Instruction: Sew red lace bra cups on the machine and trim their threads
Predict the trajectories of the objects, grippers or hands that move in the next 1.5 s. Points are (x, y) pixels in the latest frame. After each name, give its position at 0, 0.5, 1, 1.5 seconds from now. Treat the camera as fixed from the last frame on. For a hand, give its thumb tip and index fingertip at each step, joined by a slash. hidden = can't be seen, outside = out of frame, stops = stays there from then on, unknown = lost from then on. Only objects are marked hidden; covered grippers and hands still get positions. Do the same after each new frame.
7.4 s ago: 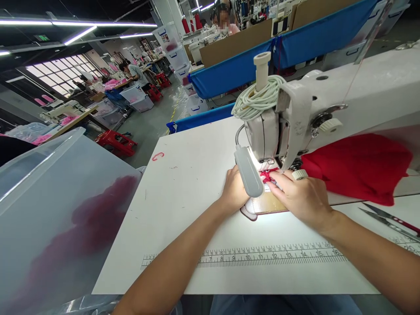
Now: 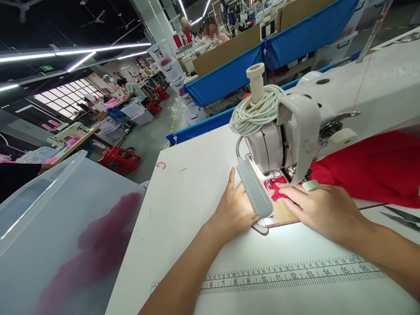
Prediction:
right hand: (290, 191)/(286, 195) (302, 182)/(304, 186) (301, 178)/(306, 186) (298, 190)/(290, 194)

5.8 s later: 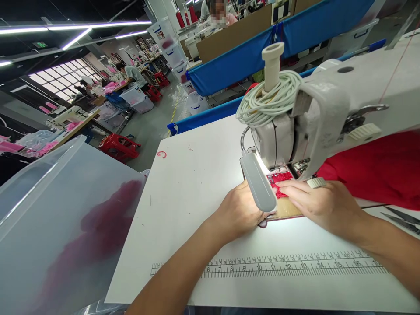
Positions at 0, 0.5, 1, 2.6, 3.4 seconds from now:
left hand: (273, 207)/(271, 201) (276, 208)/(272, 199) (277, 210)/(272, 197) (266, 188)/(264, 197) (273, 185)/(279, 188)

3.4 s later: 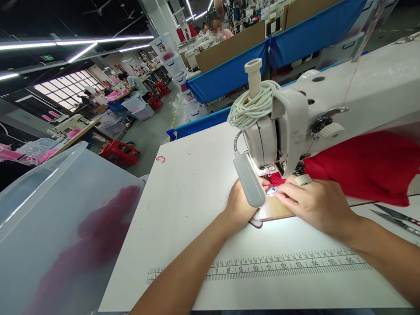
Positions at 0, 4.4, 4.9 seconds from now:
red lace bra cup: (275, 179) (272, 180) (264, 179)
left hand: (267, 185)/(273, 188) (255, 201)/(266, 201) (256, 199)/(269, 196)

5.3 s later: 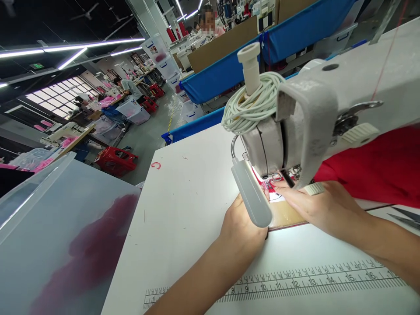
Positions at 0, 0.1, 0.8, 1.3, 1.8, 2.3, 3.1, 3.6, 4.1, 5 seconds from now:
red lace bra cup: (266, 183) (265, 184) (264, 182) (258, 179) (260, 180) (267, 183) (267, 182) (240, 181) (230, 229) (244, 286)
left hand: (259, 208)/(269, 206) (259, 207)/(270, 202) (262, 207)/(274, 195) (261, 204)/(274, 194) (261, 207)/(271, 197) (258, 205)/(267, 204) (262, 208)/(269, 201) (243, 226)/(245, 234) (207, 224)/(216, 213) (236, 221)/(240, 221)

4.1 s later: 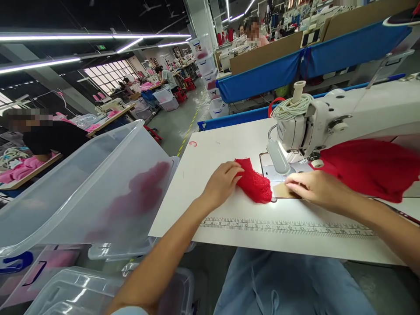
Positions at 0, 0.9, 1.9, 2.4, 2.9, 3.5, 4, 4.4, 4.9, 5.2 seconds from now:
red lace bra cup: (253, 183) (261, 203) (267, 199) (270, 201) (270, 202) (268, 201) (268, 201) (270, 202) (267, 202) (268, 206)
red-handled thread snips: (400, 213) (400, 213) (400, 213) (400, 213) (386, 222) (292, 196) (294, 196) (327, 205) (313, 195) (312, 196)
left hand: (240, 175)/(245, 173) (266, 167)/(263, 176) (271, 171)/(271, 178) (274, 172)/(271, 177) (276, 173)/(272, 180) (277, 174)/(274, 181) (278, 174)/(275, 182) (275, 176)/(272, 180) (265, 177)/(267, 178) (278, 186)/(266, 185)
right hand: (287, 186)/(286, 189) (273, 189)/(263, 179) (290, 179)/(282, 178) (345, 204)/(342, 194) (368, 210)/(364, 215) (295, 193)/(293, 188) (292, 192)/(287, 187) (314, 189)/(311, 198) (288, 186)/(288, 189) (289, 185)/(287, 186)

